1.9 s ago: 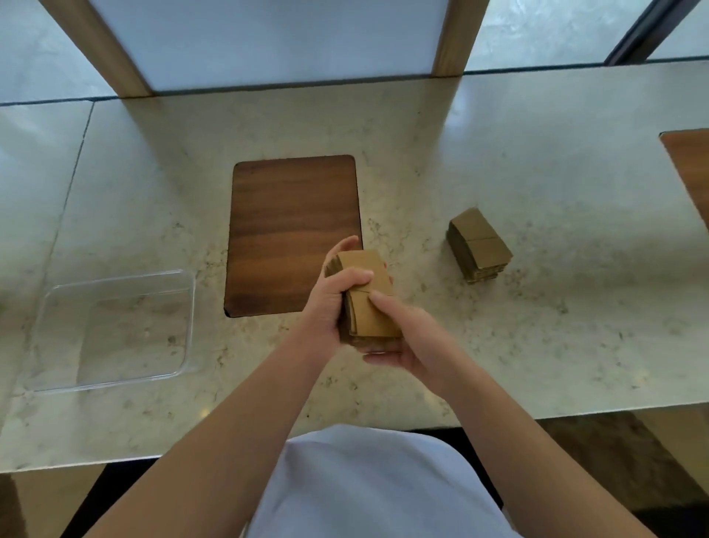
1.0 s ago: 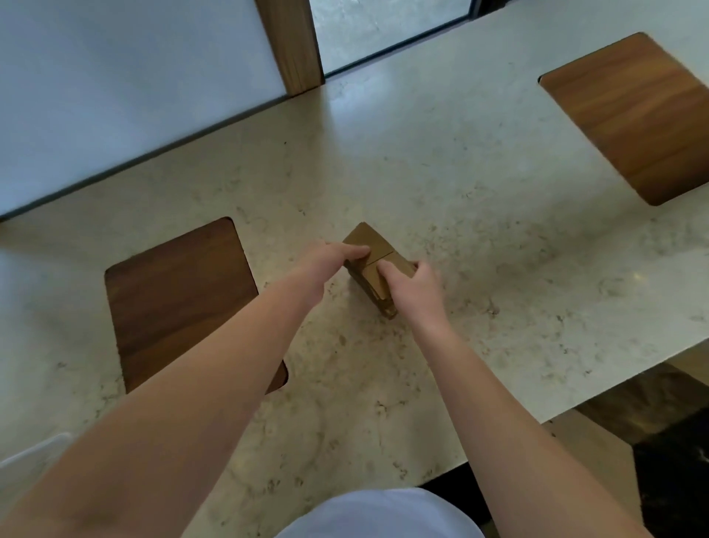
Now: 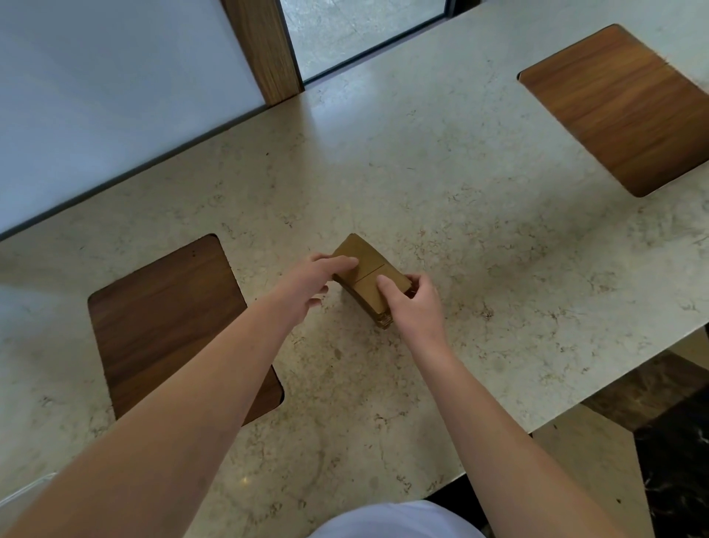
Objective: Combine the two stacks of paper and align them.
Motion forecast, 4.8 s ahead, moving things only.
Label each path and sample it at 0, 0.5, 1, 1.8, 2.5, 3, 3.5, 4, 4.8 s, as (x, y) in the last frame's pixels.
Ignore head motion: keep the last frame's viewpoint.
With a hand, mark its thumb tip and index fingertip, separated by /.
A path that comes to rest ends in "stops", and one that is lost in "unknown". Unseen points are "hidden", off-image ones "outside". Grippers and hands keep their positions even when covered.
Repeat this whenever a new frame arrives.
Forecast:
stack of brown paper sleeves: (369, 272) (372, 273) (373, 270) (373, 284) (353, 317) (330, 391) (279, 463) (283, 469) (291, 470)
stack of brown paper sleeves: (376, 314) (376, 314) (376, 314) (366, 307) (358, 287) (316, 360) (252, 436) (250, 443) (262, 441)
left hand: (357, 259)/(341, 263) (373, 273)/(361, 247) (367, 263)/(360, 255) (367, 281)/(370, 275) (336, 335)/(343, 286) (332, 421)/(296, 350) (285, 484)/(236, 423) (288, 484)/(228, 428) (287, 482)/(233, 429)
right hand: (379, 273)/(398, 275) (379, 276)/(395, 277) (381, 281)/(388, 302) (368, 294)/(379, 298) (347, 346)/(391, 300) (340, 414)/(339, 336) (291, 478)/(286, 378) (279, 495)/(285, 381) (291, 485)/(298, 387)

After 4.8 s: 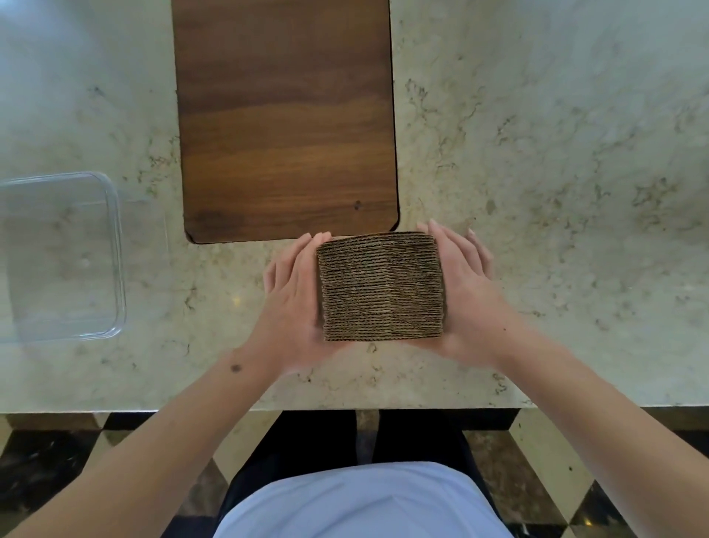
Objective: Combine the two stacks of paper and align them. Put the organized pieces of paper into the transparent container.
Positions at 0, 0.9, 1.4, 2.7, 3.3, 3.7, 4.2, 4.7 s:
stack of brown paper sleeves: (382, 312) (383, 302) (385, 301) (392, 300) (398, 263) (155, 236) outside outside
stack of brown paper sleeves: (380, 261) (381, 254) (381, 250) (391, 252) (398, 216) hidden hidden hidden
left hand: (370, 321)/(322, 237) (368, 326)/(337, 238) (371, 331)/(326, 223) (357, 324)/(340, 233) (394, 294)/(381, 192) (179, 247)/(183, 185) outside outside
right hand: (387, 327)/(427, 223) (396, 322)/(417, 225) (395, 331)/(424, 205) (399, 316)/(414, 218) (389, 297)/(406, 190) (77, 220)/(192, 118) outside outside

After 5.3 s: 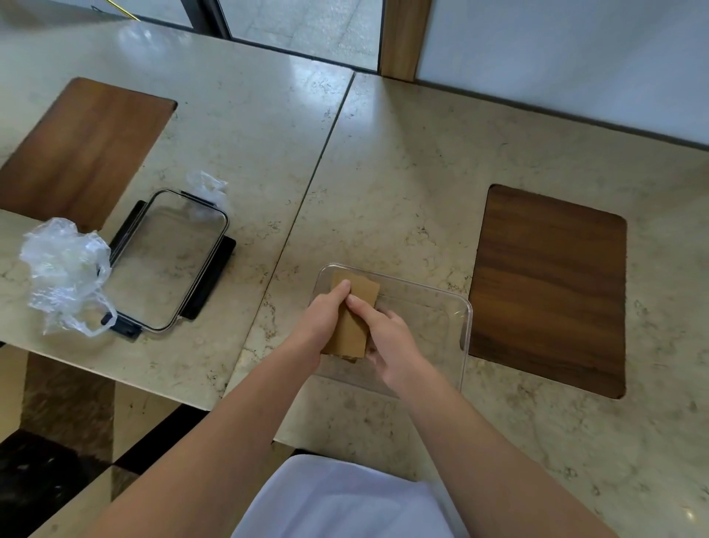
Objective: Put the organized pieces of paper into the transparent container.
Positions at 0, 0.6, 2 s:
stack of brown paper sleeves: (351, 316) (347, 330) (349, 316)
left hand: (346, 280)/(354, 300) (344, 279)/(342, 287) (342, 281)/(353, 289)
right hand: (343, 301)/(355, 309) (350, 297)/(369, 308) (363, 276)/(369, 291)

